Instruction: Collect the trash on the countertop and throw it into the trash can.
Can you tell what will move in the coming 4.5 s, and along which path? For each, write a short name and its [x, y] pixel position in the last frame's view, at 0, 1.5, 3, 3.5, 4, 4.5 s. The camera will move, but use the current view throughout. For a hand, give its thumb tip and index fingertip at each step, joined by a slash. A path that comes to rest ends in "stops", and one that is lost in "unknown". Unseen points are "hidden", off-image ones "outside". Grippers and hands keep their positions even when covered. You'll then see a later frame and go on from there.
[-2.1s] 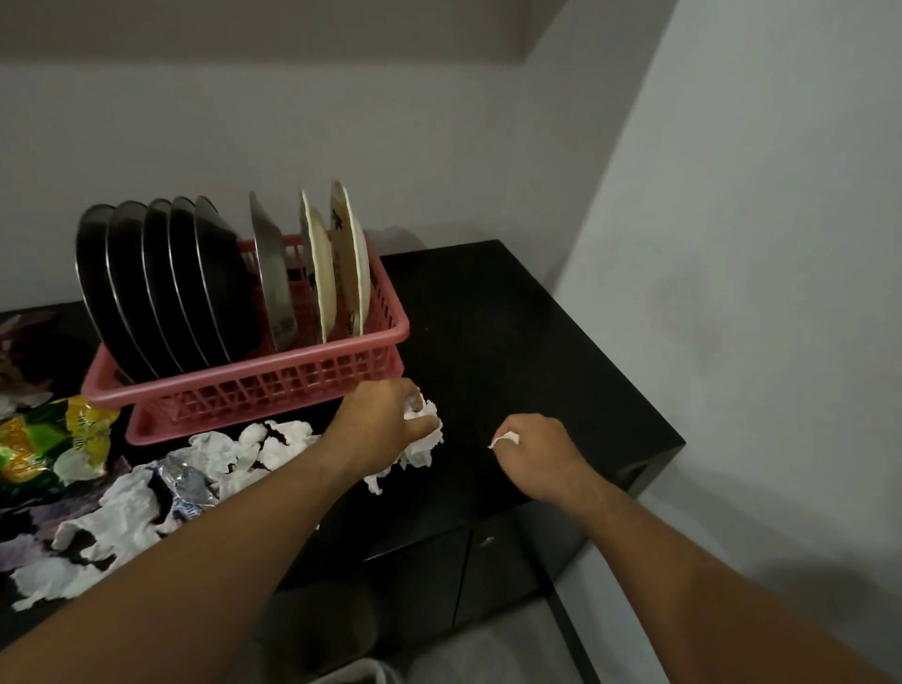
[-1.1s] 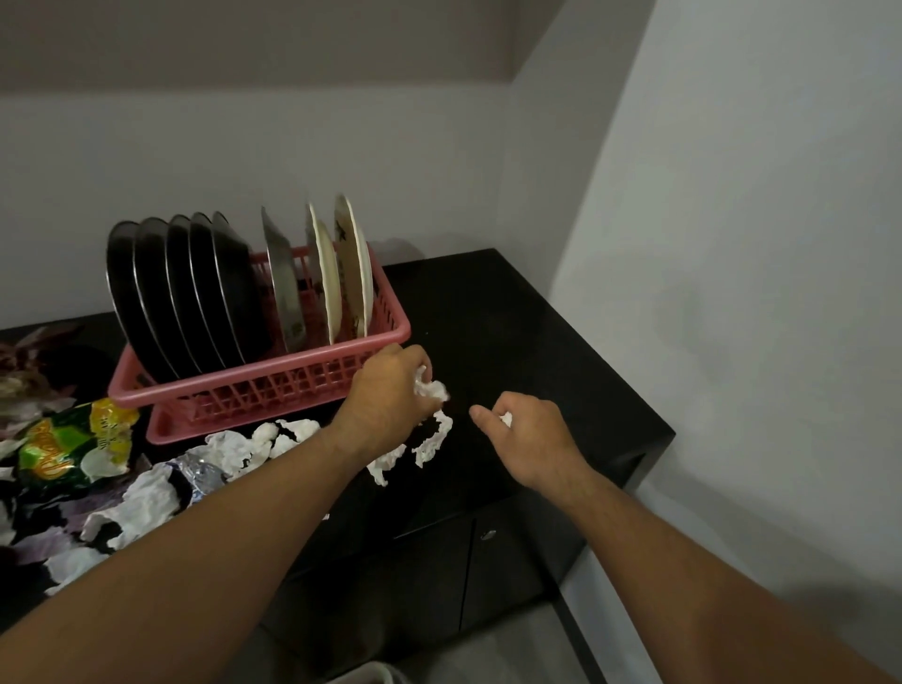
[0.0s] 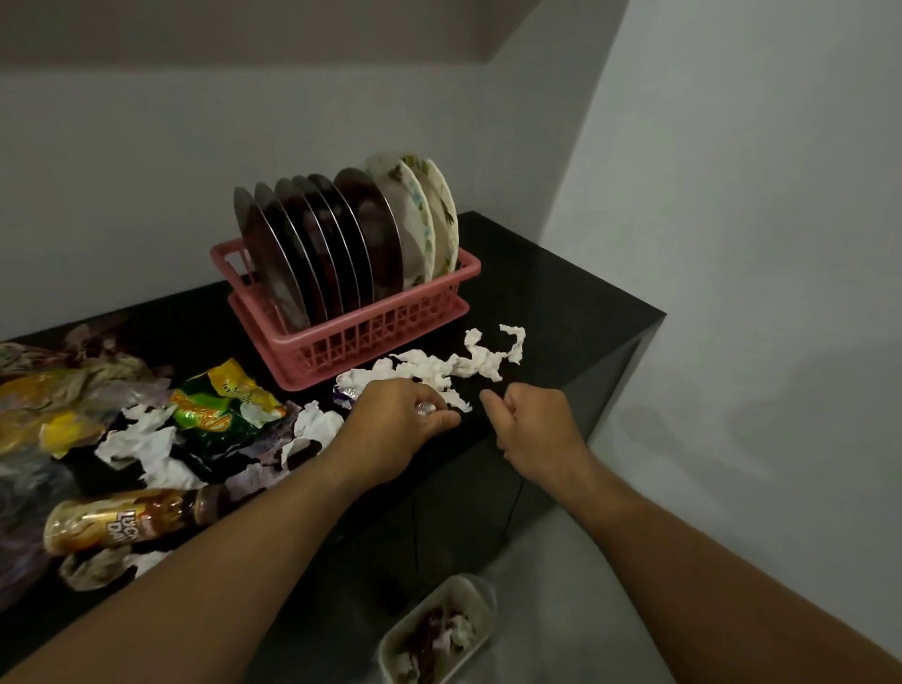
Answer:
twisted white tissue piece: [481, 358] [481, 358] [481, 358] [481, 358] [481, 358] [476, 333]
left hand: [458, 416]/[451, 418] [440, 635]/[435, 629] [494, 442]/[485, 447] [506, 363]/[499, 368] [499, 336]/[481, 317] [452, 339]/[444, 334]
right hand: [481, 389]/[499, 425] [455, 631]/[449, 616] [520, 425]/[515, 414] [523, 352]/[524, 335] [530, 334]/[524, 333] [474, 341]/[469, 335]

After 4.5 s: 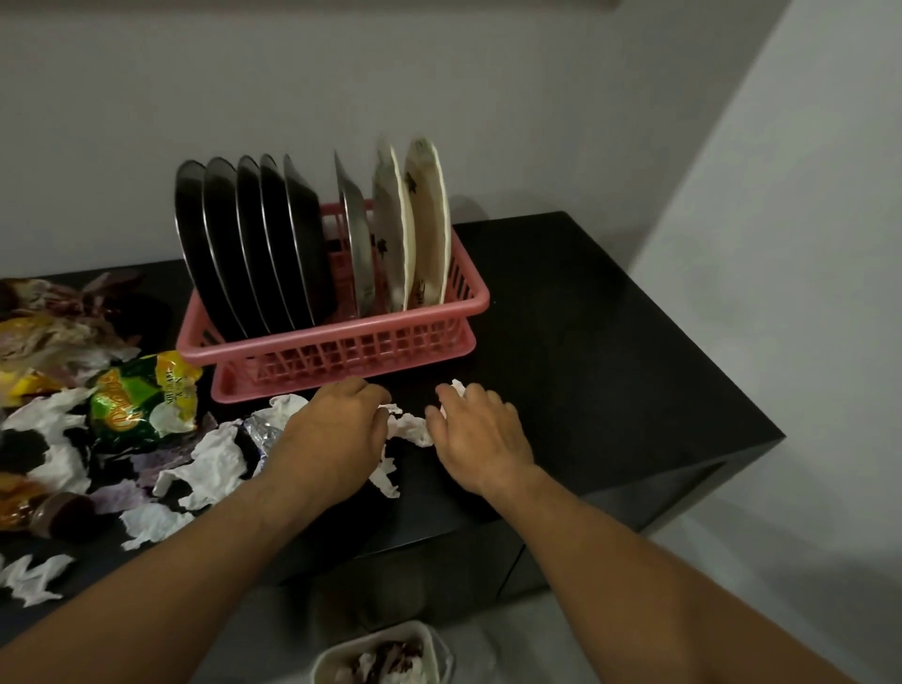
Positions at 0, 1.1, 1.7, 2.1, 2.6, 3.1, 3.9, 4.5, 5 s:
twisted white tissue piece: [457, 391] [482, 399] [450, 422] [449, 423] [449, 423] hidden hidden hidden hidden
crumpled white tissue: [404, 426] [404, 426] [393, 458] [410, 402] [376, 363] [337, 414] [236, 575] hidden hidden
left hand: [384, 406]/[388, 391] [402, 291]/[389, 325] [403, 434]/[397, 412] [416, 376]/[408, 380] [382, 373]/[384, 374] [320, 427]/[343, 425] [226, 605]/[159, 651] [355, 668]/outside [386, 662]/[385, 663]
right hand: [431, 408]/[440, 393] [442, 376]/[458, 396] [422, 406]/[420, 411] [448, 414]/[438, 433] [411, 420]/[412, 426] [373, 447]/[371, 441] [259, 601]/[253, 639] outside outside/[393, 666]

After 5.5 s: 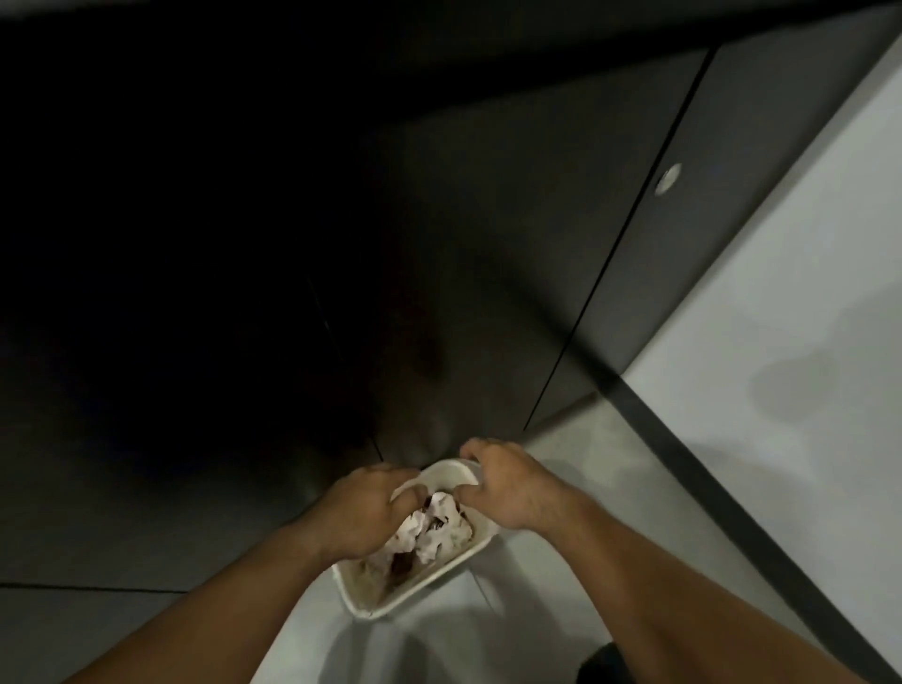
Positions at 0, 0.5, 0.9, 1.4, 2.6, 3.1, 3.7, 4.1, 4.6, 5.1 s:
right hand: [455, 489]/[455, 457] outside outside outside outside outside outside outside outside outside

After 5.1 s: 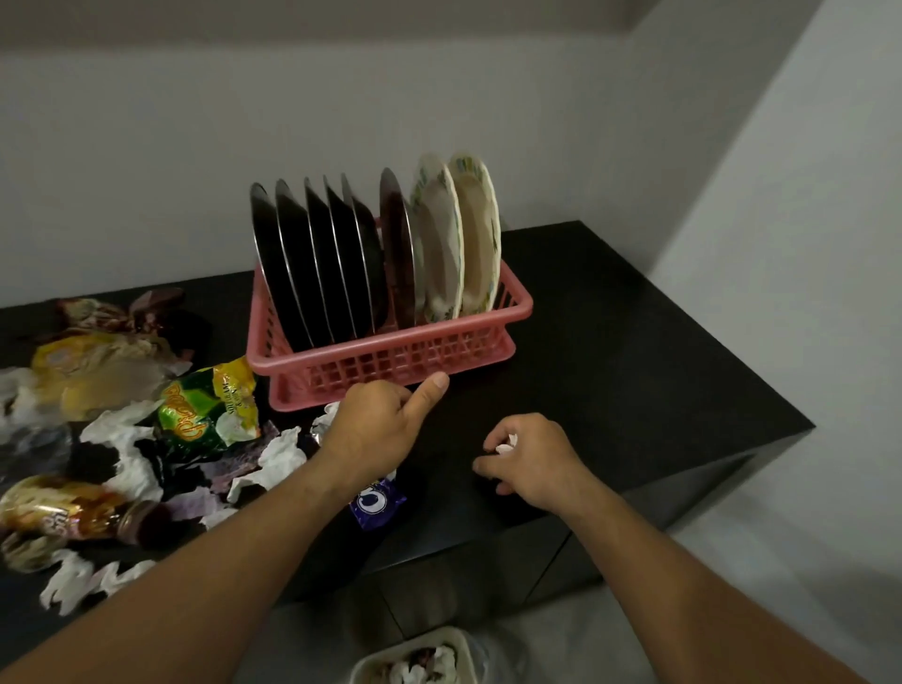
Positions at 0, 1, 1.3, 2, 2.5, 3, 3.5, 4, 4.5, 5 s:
long crumpled white tissue: [506, 444] [396, 629] [413, 656] [429, 681] hidden hidden hidden hidden hidden hidden
torn white tissue strip: [404, 462] [237, 647] hidden hidden hidden hidden hidden hidden hidden hidden
purple and silver wrapper: [375, 501] [375, 501] [375, 501] [375, 501] [375, 501] [375, 501] [375, 501] [353, 480] [366, 428] [450, 403]
left hand: [445, 378]/[406, 435] [274, 604]/[287, 605] outside outside outside/[427, 666] [411, 660]/[399, 678] [305, 603]/[300, 611] [245, 505]/[251, 516] [272, 440]/[280, 447] [330, 422]/[334, 419]
right hand: [473, 463]/[480, 448] [360, 619]/[349, 643] [408, 642]/outside outside/[426, 679] outside/[446, 662] [430, 652]/[427, 645] [366, 610]/[373, 572] [337, 530]/[354, 504] [369, 453]/[361, 435] [449, 429]/[436, 437]

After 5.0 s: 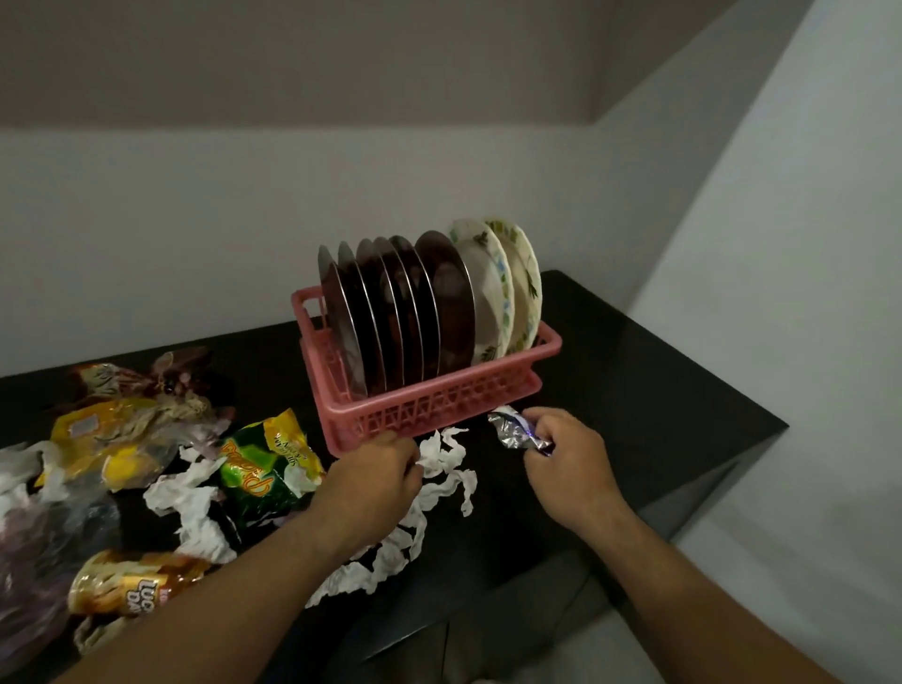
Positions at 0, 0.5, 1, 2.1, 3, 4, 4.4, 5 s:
purple and silver wrapper: [519, 430] [582, 478] [513, 478] [490, 429] [499, 434] [495, 462] [444, 552] hidden
crumpled white tissue clump: [441, 451] [452, 446] [435, 429] [373, 482] hidden hidden hidden hidden
large crumpled white tissue: [409, 525] [409, 525] [409, 525] [409, 525] [385, 453] [378, 438] hidden hidden
thin white tissue strip: [459, 487] [459, 487] [459, 487] [483, 465] hidden [481, 517] hidden hidden
left hand: [423, 457]/[420, 455] [444, 466]/[453, 447] [417, 438]/[432, 416] [391, 479]/[395, 472] [383, 428]/[367, 438] [422, 438]/[400, 441] [363, 467]/[317, 539] [441, 645]/outside
right hand: [535, 451]/[531, 458] [551, 476]/[560, 471] [515, 487]/[483, 461] [476, 427]/[469, 413] [457, 442]/[482, 434] [477, 447]/[471, 477] [403, 520]/[413, 572] outside

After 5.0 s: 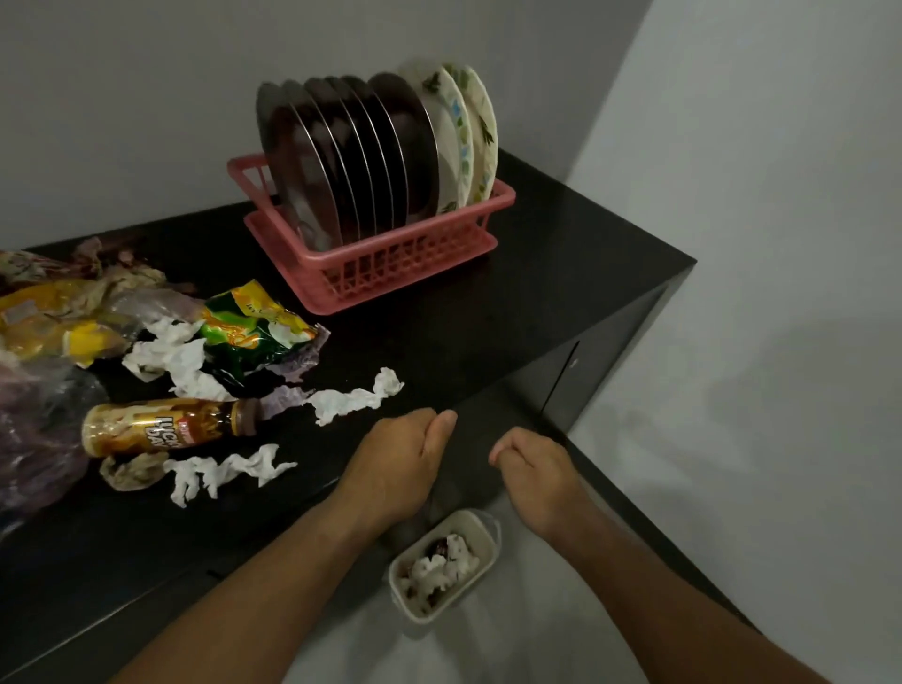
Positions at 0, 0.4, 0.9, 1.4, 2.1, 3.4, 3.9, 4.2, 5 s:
large crumpled white tissue: hidden hidden hidden [445, 572] [460, 552] hidden hidden hidden hidden
elongated white tissue: [354, 399] [354, 399] [354, 399] [354, 399] [354, 399] [333, 389] [420, 323] [452, 321] hidden
pale purple crumpled scrap: [300, 361] [300, 361] [300, 361] [300, 361] [300, 361] [300, 361] [300, 361] [304, 328] hidden
left hand: [452, 409]/[439, 456] [446, 522]/[457, 529] [415, 559]/[412, 582] [444, 545]/[449, 542] [489, 479]/[493, 485] [255, 374]/[267, 361] [319, 351]/[296, 339] [295, 355]/[305, 341] [247, 262]/[224, 291]
right hand: [503, 446]/[491, 464] [509, 523]/[500, 531] [447, 574]/[447, 568] [459, 535]/[459, 542] [483, 480]/[489, 497] [325, 392]/[339, 362] [428, 325]/[403, 306] [419, 305]/[444, 336] [266, 393]/[275, 366]

